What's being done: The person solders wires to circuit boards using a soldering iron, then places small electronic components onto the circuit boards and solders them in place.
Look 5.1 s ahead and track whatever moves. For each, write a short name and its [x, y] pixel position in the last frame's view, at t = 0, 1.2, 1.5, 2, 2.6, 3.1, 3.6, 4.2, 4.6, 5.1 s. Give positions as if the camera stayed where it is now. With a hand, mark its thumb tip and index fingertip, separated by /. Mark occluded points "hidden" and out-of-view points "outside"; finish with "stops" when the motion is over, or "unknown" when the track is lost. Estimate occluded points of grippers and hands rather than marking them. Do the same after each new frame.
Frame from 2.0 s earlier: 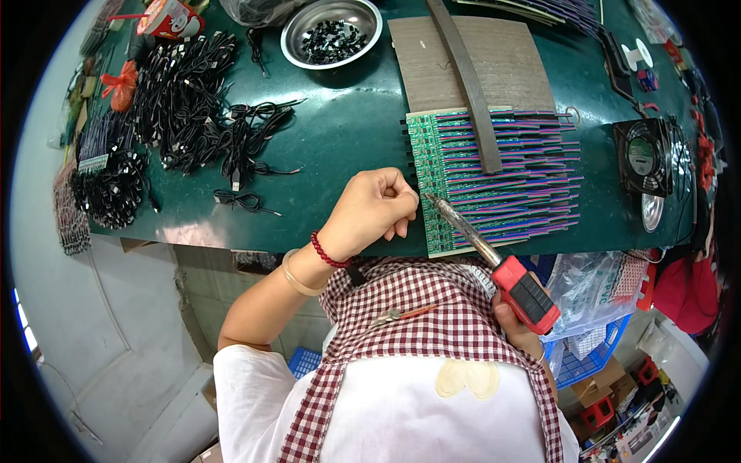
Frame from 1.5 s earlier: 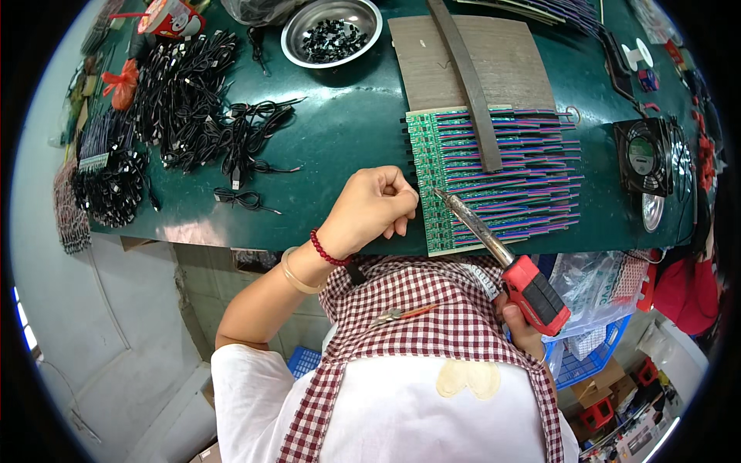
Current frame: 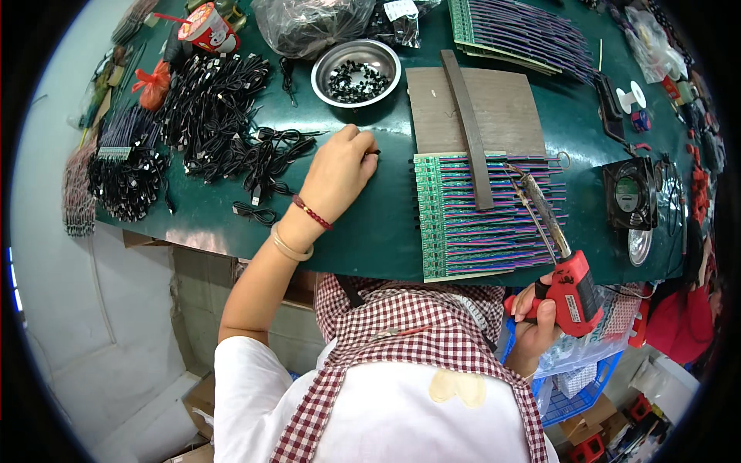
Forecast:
red soldering gun: [570, 267] [537, 236] [497, 234] [524, 262] [502, 305] [496, 307] [501, 309] [516, 311] [536, 305] [559, 273]
small black electronic component: [376, 153] [435, 256] [458, 287] [415, 247] [419, 234] stops
left hand: [372, 154]/[367, 147] [425, 258]/[427, 248] [453, 293]/[450, 284] [412, 249]/[411, 252] [415, 236]/[411, 243] [415, 238]/[410, 243] [415, 236]/[411, 242] [417, 237]/[410, 242] [405, 226]/[397, 220] [412, 227]/[406, 222]
right hand: [551, 302]/[547, 274] [492, 292]/[512, 257] [459, 293]/[470, 280] [487, 312]/[487, 298] [483, 339]/[488, 335] [477, 338]/[490, 327] [480, 340]/[499, 314] [493, 340]/[497, 335] [509, 338]/[513, 317] [516, 317]/[527, 281]

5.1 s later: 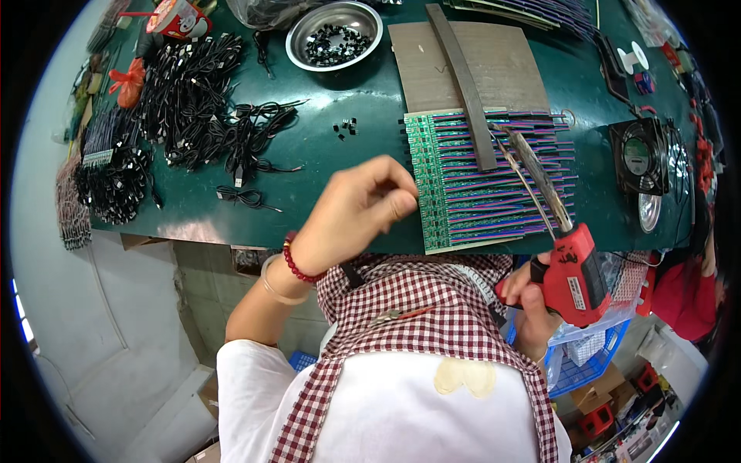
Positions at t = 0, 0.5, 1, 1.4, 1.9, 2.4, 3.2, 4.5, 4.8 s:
red soldering gun: [573, 242] [492, 214] [534, 260] [514, 282] [505, 283] [508, 293] [561, 273] [531, 262] [521, 287]
small black electronic component: [417, 197] [456, 273] [417, 220] [416, 213] stops
left hand: [407, 195]/[399, 191] [454, 280]/[448, 275] [415, 220]/[407, 227] [416, 216]/[405, 221] [416, 216]/[406, 219] [419, 216]/[407, 220] [352, 135]/[346, 131] [411, 228]/[404, 233] [416, 226]/[406, 230]
right hand: [528, 291]/[538, 251] [458, 279]/[475, 246] [514, 305]/[510, 299] [497, 319]/[499, 316] [488, 318]/[501, 303] [492, 322]/[501, 313] [539, 313]/[539, 276] [499, 307]/[504, 298] [502, 322]/[503, 318]

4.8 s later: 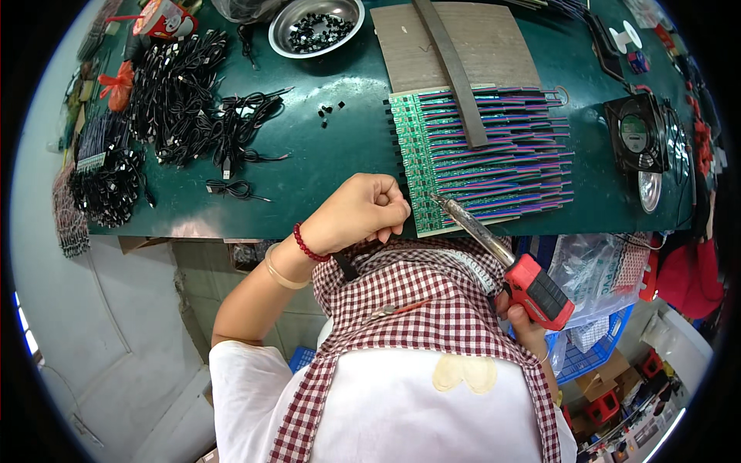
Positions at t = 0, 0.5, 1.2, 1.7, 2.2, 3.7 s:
red soldering gun: [521, 271] [507, 274] [513, 280] [510, 279] [525, 277] [491, 213]
left hand: [408, 210]/[398, 214] [409, 207]/[398, 213] [408, 209]/[398, 211] [408, 210]/[398, 212] [409, 209]/[399, 211] [450, 292]/[448, 276]
right hand: [503, 307]/[503, 304] [492, 306]/[497, 300] [494, 312]/[502, 299] [489, 311]/[506, 281] [504, 310]/[509, 291] [458, 282]/[465, 255]

